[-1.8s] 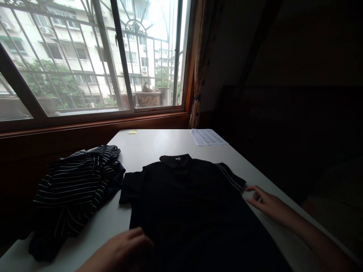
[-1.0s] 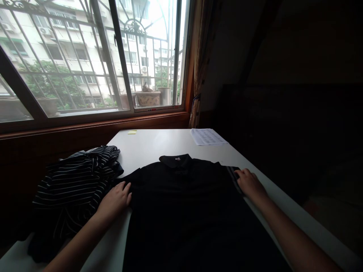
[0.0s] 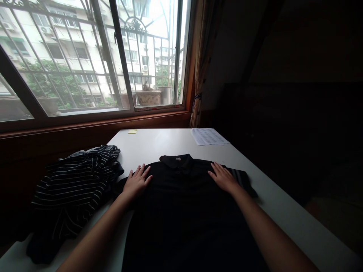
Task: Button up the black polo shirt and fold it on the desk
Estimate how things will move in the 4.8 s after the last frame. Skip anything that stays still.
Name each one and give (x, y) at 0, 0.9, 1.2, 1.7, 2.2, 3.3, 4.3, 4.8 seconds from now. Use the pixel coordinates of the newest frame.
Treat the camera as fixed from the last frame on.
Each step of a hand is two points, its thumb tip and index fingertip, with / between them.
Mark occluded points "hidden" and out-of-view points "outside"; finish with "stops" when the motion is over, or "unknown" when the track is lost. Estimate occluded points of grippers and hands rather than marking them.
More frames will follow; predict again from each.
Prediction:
black polo shirt: (189, 211) (185, 207) (184, 204) (183, 207) (180, 215) (176, 200) (176, 194) (176, 195)
right hand: (210, 172)/(212, 164) (186, 169)/(187, 165) (188, 167)/(189, 163) (190, 170)/(191, 164) (188, 177)/(189, 169) (182, 181)/(178, 177) (186, 188)/(185, 190) (186, 186)/(184, 188)

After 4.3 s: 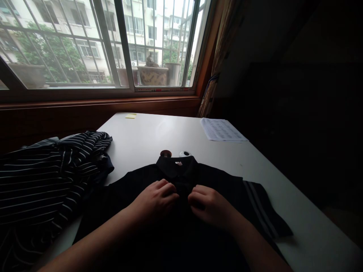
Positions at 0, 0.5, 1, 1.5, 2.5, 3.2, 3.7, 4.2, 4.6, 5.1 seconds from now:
left hand: (175, 203)/(180, 200) (180, 206)/(181, 207) (181, 205)/(178, 206) (181, 203)/(176, 206) (183, 205)/(176, 207) (182, 204)/(177, 207) (183, 204)/(180, 204) stops
right hand: (194, 204)/(192, 207) (194, 201)/(191, 203) (194, 200)/(190, 203) (194, 199)/(189, 202) (189, 201)/(190, 203) (188, 202)/(187, 201) (188, 200)/(188, 200) (188, 199)/(188, 200) (189, 200)/(188, 201) (190, 205)/(189, 201)

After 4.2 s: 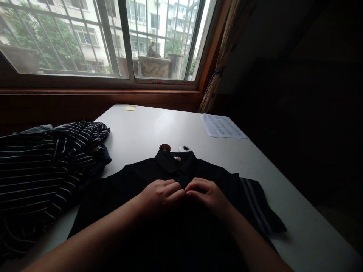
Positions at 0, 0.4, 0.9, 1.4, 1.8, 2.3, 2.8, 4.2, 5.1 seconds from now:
left hand: (181, 198)/(182, 196) (181, 197)/(181, 196) (181, 198)/(181, 198) (180, 198)/(182, 196) (182, 198)/(184, 197) (183, 201)/(184, 201) (183, 201)/(182, 204) (179, 197)/(180, 195) (181, 196)/(178, 194)
right hand: (187, 193)/(187, 194) (188, 195)/(187, 195) (189, 199)/(188, 195) (188, 194)/(187, 193) (188, 192)/(187, 191) (189, 204)/(187, 193) (188, 202)/(188, 196) (186, 204)/(187, 197) (187, 198)/(187, 197)

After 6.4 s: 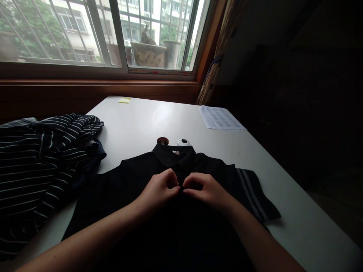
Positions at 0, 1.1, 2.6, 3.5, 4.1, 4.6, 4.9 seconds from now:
left hand: (180, 188)/(177, 186) (180, 188)/(170, 186) (179, 190)/(174, 189) (176, 190)/(174, 190) (178, 190)/(175, 189) (177, 192)/(179, 194) (177, 198)/(177, 203)
right hand: (186, 192)/(185, 189) (187, 193)/(187, 194) (186, 193)/(185, 194) (186, 192)/(185, 194) (188, 185)/(187, 187) (190, 180)/(190, 179) (192, 179)/(191, 179)

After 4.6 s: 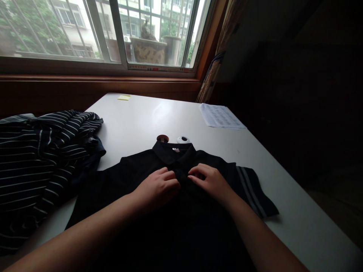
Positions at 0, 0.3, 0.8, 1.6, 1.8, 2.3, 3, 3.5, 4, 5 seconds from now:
black polo shirt: (178, 209) (178, 209) (178, 209) (178, 209) (178, 209) (178, 209) (177, 211) (176, 215) (177, 219) (180, 209)
left hand: (177, 189)/(179, 190) (176, 195)/(177, 200) (176, 194)/(182, 193) (174, 192)/(182, 188) (170, 181)/(180, 179) (171, 193)/(185, 191) (167, 186)/(180, 187) (166, 185)/(179, 183) (165, 185)/(177, 188) (176, 184)/(182, 176)
right hand: (190, 177)/(190, 176) (191, 176)/(190, 176) (192, 174)/(190, 176) (192, 174)/(190, 176) (193, 174)/(190, 175) (193, 174)/(190, 175) (194, 173)/(189, 170) (199, 178)/(192, 172) (180, 173)/(177, 176) (189, 178)/(190, 173)

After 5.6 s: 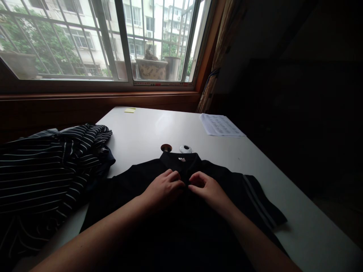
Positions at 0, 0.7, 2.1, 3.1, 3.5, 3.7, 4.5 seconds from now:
left hand: (182, 190)/(185, 187) (179, 187)/(183, 187) (183, 183)/(180, 183) stops

